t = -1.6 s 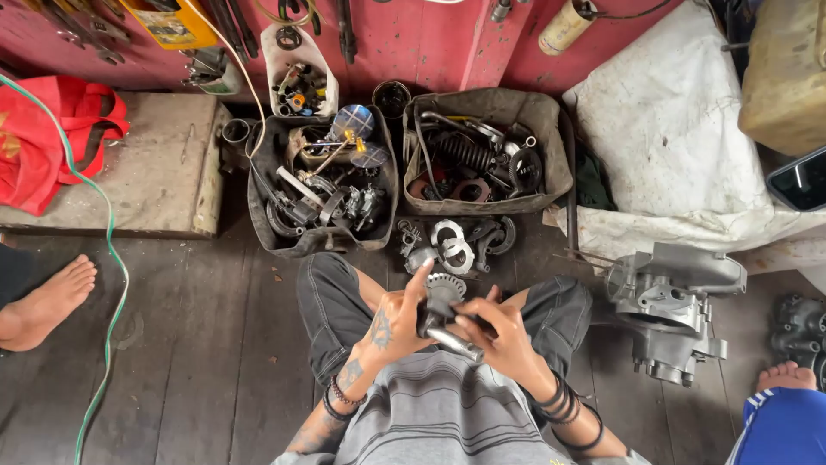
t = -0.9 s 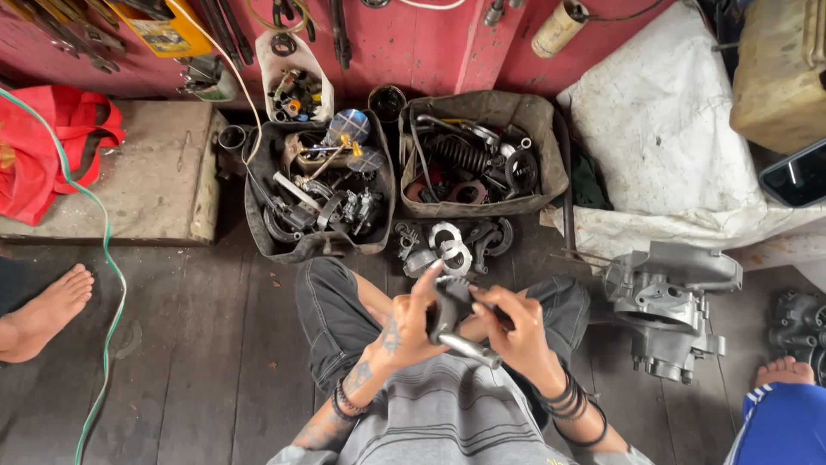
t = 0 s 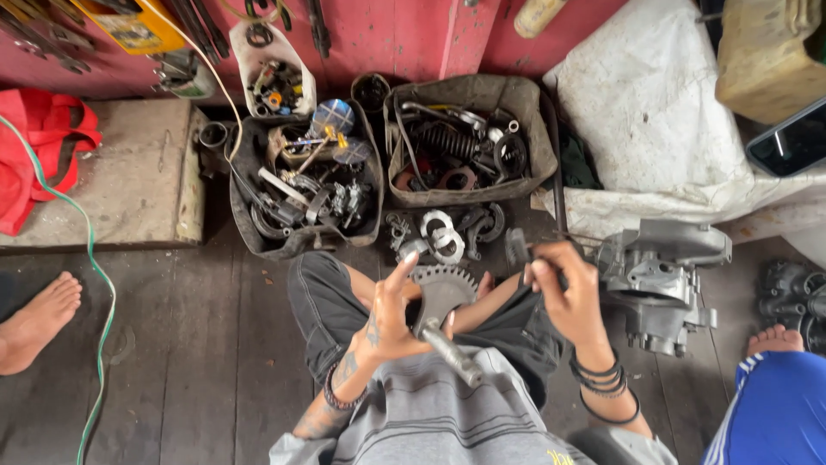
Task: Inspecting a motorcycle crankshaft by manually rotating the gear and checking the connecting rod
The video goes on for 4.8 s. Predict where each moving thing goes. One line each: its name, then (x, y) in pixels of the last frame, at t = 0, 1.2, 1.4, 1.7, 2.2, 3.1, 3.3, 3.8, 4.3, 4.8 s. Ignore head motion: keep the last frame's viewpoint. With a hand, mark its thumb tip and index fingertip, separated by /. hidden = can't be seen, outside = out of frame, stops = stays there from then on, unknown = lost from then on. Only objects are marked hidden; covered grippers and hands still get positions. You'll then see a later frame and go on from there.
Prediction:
metal sector gear with shaft: (436, 307) (435, 301) (435, 301) (431, 302) (430, 292) (446, 300) (438, 301) (448, 308) stops
small dark cleaning brush: (532, 257) (499, 274) (466, 302) (478, 296) (474, 307) (520, 268) (514, 277) (533, 300) (580, 297) (511, 300)
left hand: (450, 310)/(410, 247) (445, 293)/(431, 252) (446, 291)/(437, 249) (441, 292)/(435, 247) (449, 294)/(431, 244) (470, 305)/(447, 252) (472, 314)/(441, 249) (464, 323)/(448, 258) (467, 331)/(457, 264) (460, 335)/(448, 268)
right hand: (537, 259)/(528, 258) (500, 276)/(495, 264) (459, 303)/(458, 295) (471, 293)/(462, 289) (471, 301)/(460, 299) (524, 278)/(526, 248) (515, 295)/(533, 284) (526, 300)/(526, 285) (551, 286)/(537, 266) (507, 309)/(491, 266)

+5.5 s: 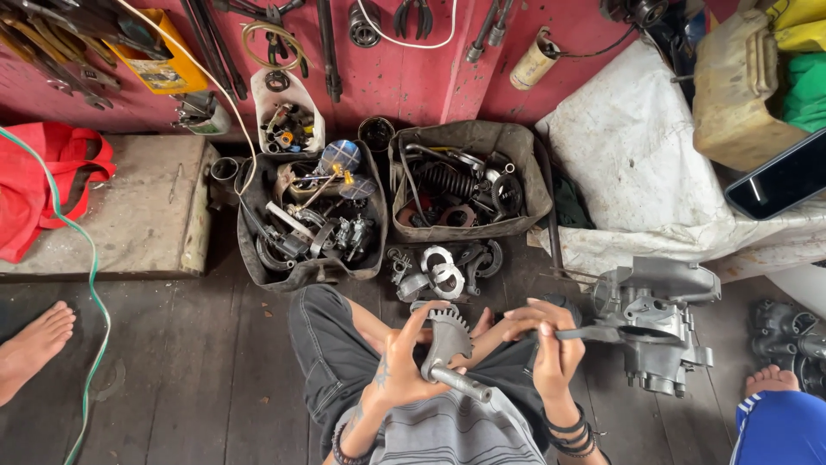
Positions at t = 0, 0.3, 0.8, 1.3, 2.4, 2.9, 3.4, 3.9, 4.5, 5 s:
metal sector gear with shaft: (445, 349) (453, 353) (455, 353) (462, 353) (449, 345) (453, 346) (449, 349) (429, 332) (430, 344) (430, 344)
small dark cleaning brush: (578, 333) (493, 347) (524, 333) (510, 348) (487, 345) (527, 327) (558, 326) (534, 325) (502, 342) (479, 368)
left hand: (458, 369)/(443, 302) (468, 379)/(443, 300) (464, 378)/(445, 303) (475, 380)/(461, 309) (465, 367)/(449, 295) (465, 369)/(450, 299) (456, 371)/(436, 300) (456, 361)/(424, 286) (451, 344)/(439, 300) (449, 340)/(438, 299)
right hand: (545, 323)/(533, 304) (510, 355)/(480, 311) (520, 321)/(510, 292) (506, 319)/(496, 294) (486, 326)/(468, 293) (511, 296)/(498, 276) (523, 309)/(517, 281) (502, 342)/(536, 313) (511, 348)/(498, 341) (481, 371)/(478, 366)

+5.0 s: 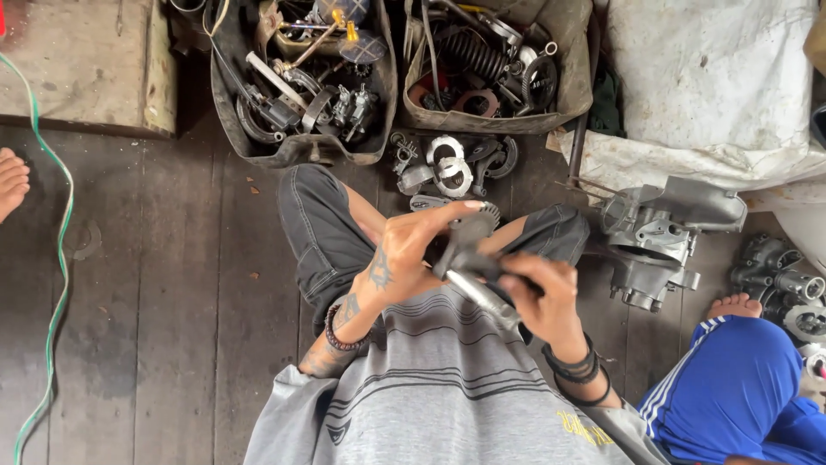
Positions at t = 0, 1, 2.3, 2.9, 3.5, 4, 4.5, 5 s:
metal sector gear with shaft: (457, 251) (445, 259) (480, 291) (452, 242) (438, 243) (444, 253) (452, 260) (431, 266)
small dark cleaning brush: (497, 270) (502, 257) (453, 235) (509, 268) (513, 238) (527, 259) (515, 232) (469, 226)
left hand: (480, 248)/(478, 200) (470, 273)/(454, 211) (500, 316)/(503, 247) (475, 242)/(465, 199) (461, 244)/(443, 215) (454, 235)/(463, 203) (463, 246)/(477, 218) (431, 225)/(441, 221)
right hand: (499, 274)/(495, 267) (509, 259)/(502, 253) (464, 253)/(465, 238) (510, 270)/(506, 274) (517, 244)/(514, 253) (534, 218)/(520, 250) (517, 203)/(515, 228) (479, 198)/(478, 233)

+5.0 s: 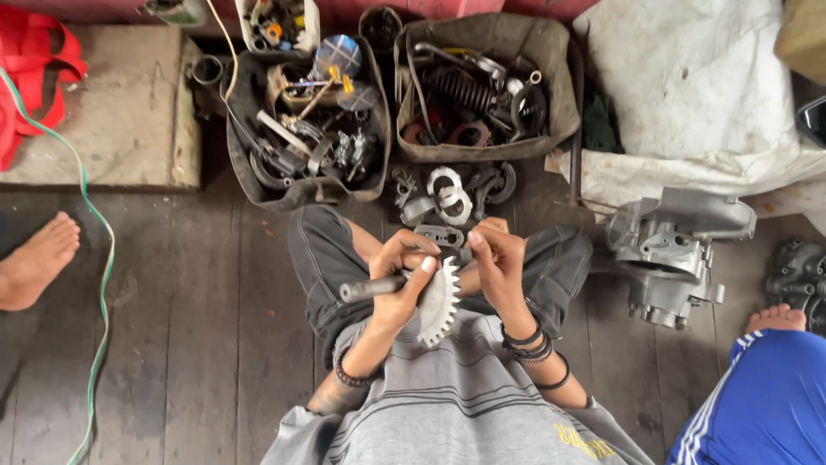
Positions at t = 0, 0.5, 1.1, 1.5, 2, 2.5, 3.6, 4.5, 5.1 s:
metal sector gear with shaft: (431, 294) (433, 266) (431, 277) (420, 285) (419, 290) (427, 284) (438, 280) (431, 277) (429, 287)
small dark cleaning brush: (466, 254) (470, 271) (471, 288) (478, 286) (484, 273) (491, 265) (478, 293) (487, 284) (475, 283)
left hand: (429, 256)/(438, 251) (395, 224)/(446, 221) (409, 226)/(449, 239) (403, 231)/(442, 244) (421, 233)/(431, 261) (412, 226)/(447, 257) (408, 222)/(478, 246) (405, 224)/(468, 244) (403, 230)/(467, 251)
right hand: (473, 228)/(476, 261) (473, 267)/(469, 283) (438, 296)/(462, 279) (439, 295)/(469, 277) (446, 273)/(476, 268) (455, 269)/(485, 261) (435, 306)/(464, 285) (451, 280)/(481, 274) (443, 287)/(471, 276)

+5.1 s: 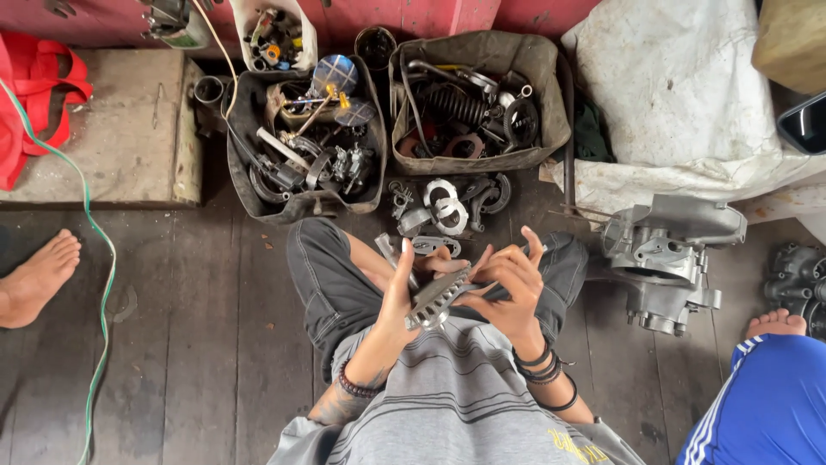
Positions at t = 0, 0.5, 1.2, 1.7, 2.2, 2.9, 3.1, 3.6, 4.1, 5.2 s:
metal sector gear with shaft: (432, 297) (436, 288) (441, 295) (445, 294) (447, 289) (447, 294) (447, 289) (422, 245) (461, 247) (449, 254)
small dark cleaning brush: (478, 291) (488, 276) (490, 284) (481, 296) (492, 291) (485, 298) (499, 276) (548, 224) (512, 274) (484, 271)
left hand: (406, 241)/(469, 261) (410, 236)/(468, 258) (411, 239)/(470, 261) (419, 228)/(487, 259) (420, 235)/(470, 261) (415, 231)/(481, 257) (412, 234)/(474, 257) (392, 199)/(448, 220) (411, 209)/(479, 196) (431, 272)/(447, 267)
right hand: (446, 295)/(474, 284) (464, 281)/(489, 273) (464, 284)/(492, 279) (447, 309)/(477, 287) (455, 304)/(481, 286) (444, 315)/(473, 293) (473, 285)/(493, 270) (538, 221)/(548, 225) (455, 284)/(479, 239) (497, 265)/(484, 276)

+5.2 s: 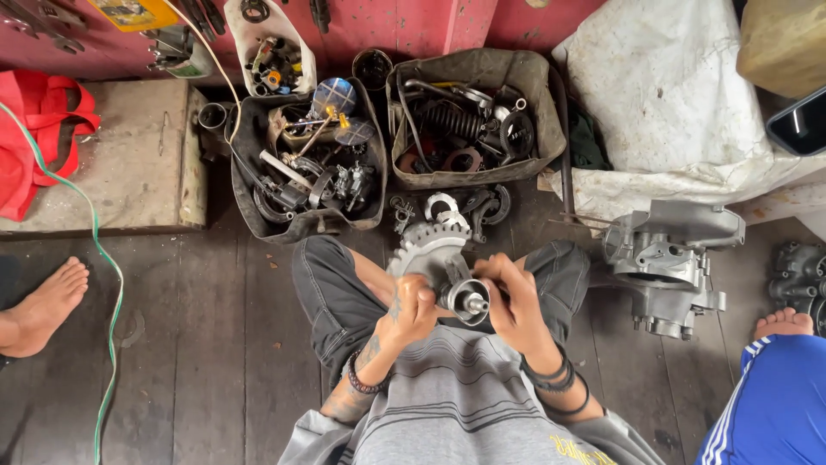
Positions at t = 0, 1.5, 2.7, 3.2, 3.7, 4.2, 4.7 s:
metal sector gear with shaft: (439, 265) (461, 277) (469, 275) (459, 270) (446, 284) (456, 286) (467, 284)
small dark cleaning brush: (472, 279) (509, 290) (499, 290) (514, 267) (546, 234) (503, 275) (493, 284)
left hand: (423, 284)/(437, 277) (461, 311)/(446, 302) (468, 309)/(444, 300) (456, 307)/(434, 300) (440, 313)/(420, 312) (457, 328)/(427, 314) (465, 327)/(430, 313)
right hand: (484, 273)/(472, 284) (502, 262)/(500, 264) (515, 290)/(494, 291) (539, 270)/(523, 276) (569, 250)/(555, 229) (514, 274)/(513, 269) (501, 285)/(496, 281)

